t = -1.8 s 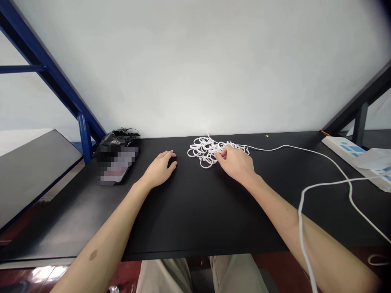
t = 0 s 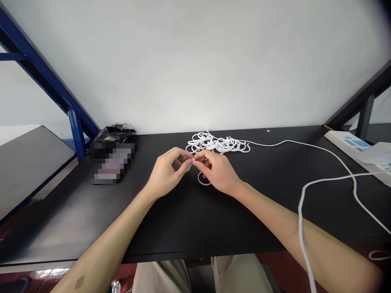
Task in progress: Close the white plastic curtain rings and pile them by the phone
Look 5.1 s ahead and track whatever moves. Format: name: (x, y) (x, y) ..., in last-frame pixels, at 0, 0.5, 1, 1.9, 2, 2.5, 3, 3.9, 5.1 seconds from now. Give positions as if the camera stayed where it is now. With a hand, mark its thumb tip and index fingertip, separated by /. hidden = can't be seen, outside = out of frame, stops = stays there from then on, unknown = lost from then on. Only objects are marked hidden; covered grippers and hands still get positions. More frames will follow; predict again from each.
white plastic curtain ring: (192, 162) (192, 167) (191, 167) (191, 168) (191, 168) (168, 157) (153, 155) (150, 156) (150, 156)
white plastic curtain ring: (204, 178) (204, 178) (204, 178) (204, 178) (204, 178) (204, 178) (203, 178) (193, 164) (146, 156)
left hand: (191, 160)/(193, 159) (191, 161)/(191, 162) (191, 162)/(191, 163) (191, 163)/(192, 165) (191, 162)/(192, 164) (174, 154)/(173, 154) (158, 151)/(156, 146) (192, 163)/(191, 164) (151, 151)/(151, 153)
right hand: (193, 162)/(194, 162) (194, 161)/(195, 164) (194, 163)/(195, 164) (194, 164)/(196, 167) (194, 163)/(195, 166) (204, 155)/(201, 159) (200, 169)/(207, 173) (196, 163)/(193, 164) (208, 160)/(210, 159)

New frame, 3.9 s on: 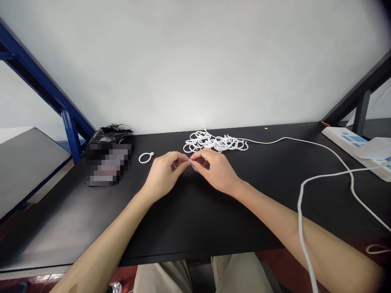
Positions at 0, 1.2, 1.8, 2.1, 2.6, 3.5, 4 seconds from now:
white plastic curtain ring: (190, 163) (143, 156) (138, 163) stops
white plastic curtain ring: hidden hidden (203, 155) (189, 155) (175, 153) (187, 164) (188, 165)
left hand: (189, 162)/(188, 164) (148, 151)/(148, 153) (182, 163)/(184, 164) (181, 159)/(183, 160) (178, 155)/(176, 161) (187, 158)/(187, 157) (188, 158)/(186, 162)
right hand: (193, 163)/(190, 163) (206, 159)/(208, 158) (205, 157)/(204, 159) (196, 162)/(193, 164) (189, 170)/(192, 172) (192, 163)/(189, 156) (196, 158)/(199, 164)

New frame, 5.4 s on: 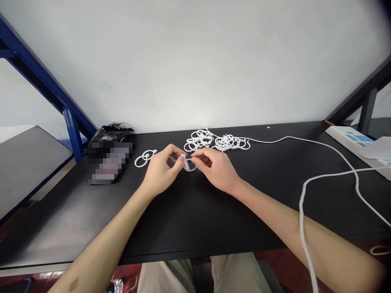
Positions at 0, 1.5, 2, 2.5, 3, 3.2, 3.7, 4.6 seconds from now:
white plastic curtain ring: (186, 163) (146, 164) stops
white plastic curtain ring: (191, 164) (189, 168) (191, 168) (191, 168) (147, 154) (149, 153) hidden hidden
white plastic curtain ring: hidden hidden hidden hidden (204, 160) (200, 158) (190, 160) (190, 167)
left hand: (184, 155)/(183, 158) (193, 164)/(188, 163) (191, 160)/(191, 164) (190, 160)/(189, 163) (150, 150)/(149, 153) (156, 149)/(154, 149) (187, 161)/(190, 159) (192, 163)/(190, 161)
right hand: (193, 159)/(191, 159) (191, 164)/(190, 166) (192, 162)/(193, 166) (191, 161)/(192, 165) (204, 157)/(207, 161) (202, 163)/(203, 166) (195, 164)/(192, 166) (196, 162)/(193, 164)

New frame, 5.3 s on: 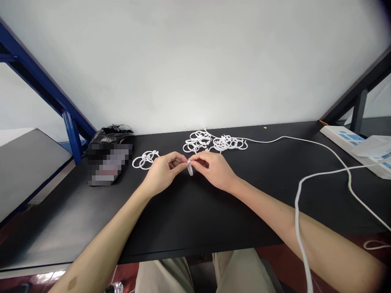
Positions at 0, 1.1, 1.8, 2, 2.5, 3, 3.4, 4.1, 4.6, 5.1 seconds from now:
white plastic curtain ring: hidden hidden (200, 153) (190, 158) (191, 164) (190, 167) (191, 168) (190, 167) (153, 155) hidden
white plastic curtain ring: hidden hidden hidden hidden hidden hidden hidden hidden (205, 153) (188, 159)
left hand: (190, 163)/(187, 165) (190, 161)/(186, 164) (171, 154)/(171, 151) (188, 164)/(189, 159) (187, 160)/(190, 161) (190, 159)/(190, 159) (191, 161)/(188, 162) (189, 160)/(188, 162) (160, 152)/(161, 153) (184, 150)/(188, 158)
right hand: (192, 162)/(188, 165) (192, 161)/(191, 165) (202, 156)/(200, 158) (193, 163)/(190, 164) (192, 162)/(190, 160) (191, 162)/(191, 164) (190, 162)/(191, 165) (191, 160)/(191, 165) (204, 159)/(203, 160) (195, 162)/(191, 167)

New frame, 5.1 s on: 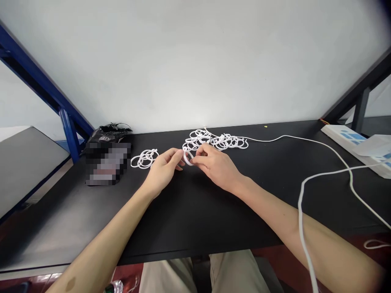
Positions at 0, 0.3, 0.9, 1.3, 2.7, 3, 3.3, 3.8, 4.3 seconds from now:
white plastic curtain ring: (188, 158) (188, 159) (188, 165) (188, 166) hidden hidden hidden hidden hidden
white plastic curtain ring: hidden hidden hidden hidden hidden hidden hidden (205, 150) (189, 155)
left hand: (184, 149)/(188, 157) (186, 154)/(186, 152) (189, 156)/(190, 158) (190, 158)/(191, 159) (171, 157)/(159, 146) (166, 150)/(157, 141) (169, 150)/(167, 143) (172, 153)/(173, 153) (184, 153)/(186, 151)
right hand: (195, 161)/(191, 166) (196, 163)/(190, 167) (195, 165)/(189, 168) (197, 164)/(188, 167) (208, 150)/(204, 143) (208, 151)/(204, 151) (208, 153)/(206, 154) (210, 154)/(205, 155) (194, 161)/(190, 165)

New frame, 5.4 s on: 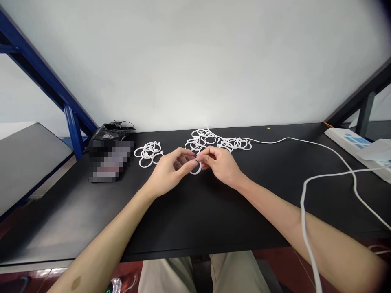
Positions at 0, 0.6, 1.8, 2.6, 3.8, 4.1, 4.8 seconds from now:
white plastic curtain ring: (195, 166) (166, 149) hidden hidden hidden hidden hidden
white plastic curtain ring: hidden (206, 152) (193, 162) (165, 149) hidden hidden hidden
white plastic curtain ring: hidden hidden hidden (218, 153) (189, 158) (188, 157) (197, 165)
left hand: (197, 161)/(196, 157) (171, 152)/(167, 142) (197, 169)/(197, 155) (168, 153)/(162, 141) (196, 166)/(190, 145) (193, 166)/(189, 145) (201, 173)/(199, 152)
right hand: (196, 155)/(198, 161) (203, 157)/(203, 154) (196, 154)/(196, 155) (216, 144)/(215, 147) (194, 161)/(192, 164) (194, 157)/(194, 153) (196, 153)/(201, 160)

